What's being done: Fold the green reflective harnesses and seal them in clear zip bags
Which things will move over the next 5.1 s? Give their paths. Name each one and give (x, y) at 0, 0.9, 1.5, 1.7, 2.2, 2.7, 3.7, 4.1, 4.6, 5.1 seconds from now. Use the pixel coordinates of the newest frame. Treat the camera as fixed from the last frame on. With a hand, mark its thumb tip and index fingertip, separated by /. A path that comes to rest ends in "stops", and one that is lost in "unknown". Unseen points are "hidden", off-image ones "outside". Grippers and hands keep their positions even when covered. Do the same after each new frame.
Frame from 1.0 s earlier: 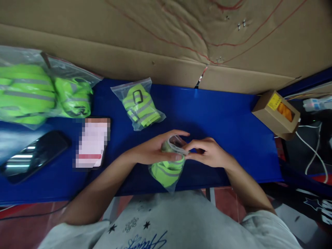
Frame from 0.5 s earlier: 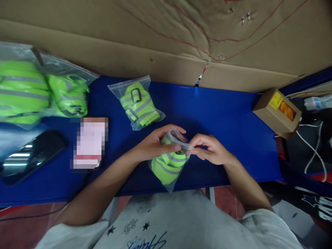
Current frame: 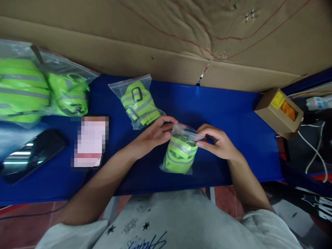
clear zip bag with folded green harness: (180, 150) (176, 156) (175, 152) (173, 151) (173, 155) (173, 156) (176, 163) (177, 165) (176, 165) (176, 161)
left hand: (173, 136)/(178, 124) (184, 152)/(188, 125) (172, 122)/(180, 124) (170, 120)/(179, 122) (173, 123)/(182, 125) (174, 124)/(183, 126) (180, 134)/(180, 140) (185, 140)/(184, 142) (183, 139)/(183, 141) (181, 135)/(182, 139)
right hand: (196, 147)/(195, 142) (207, 136)/(204, 134) (199, 138)/(196, 130) (197, 139)/(200, 141) (195, 138)/(196, 139) (194, 143)/(195, 143) (183, 142)/(187, 143) (184, 145)/(188, 147) (185, 143)/(186, 145) (188, 143)/(189, 144)

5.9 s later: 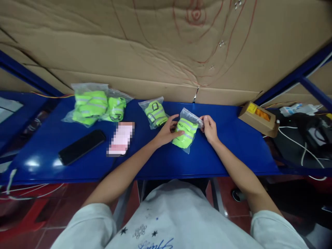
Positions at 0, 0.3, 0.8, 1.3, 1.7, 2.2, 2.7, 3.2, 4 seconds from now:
clear zip bag with folded green harness: (186, 131) (184, 124) (191, 123) (202, 116) (195, 118) (194, 117) (190, 118) (195, 123) (189, 129)
clear zip bag with green harness and black buckle: (155, 113) (155, 113) (155, 113) (164, 114) (173, 117) (173, 119) (169, 116) (163, 112) (163, 112)
left hand: (185, 132)/(179, 116) (182, 126)/(173, 111) (188, 136)/(183, 118) (170, 126)/(171, 113) (177, 129)/(178, 116) (183, 130)/(178, 112) (173, 127)/(175, 115) (175, 122)/(176, 120) (182, 127)/(178, 129)
right hand: (205, 116)/(200, 121) (208, 118)/(200, 119) (197, 125)/(194, 123) (207, 117)/(208, 123) (206, 117)/(206, 114) (202, 121)/(208, 111) (193, 128)/(194, 116) (208, 122)/(204, 118) (186, 133)/(187, 130)

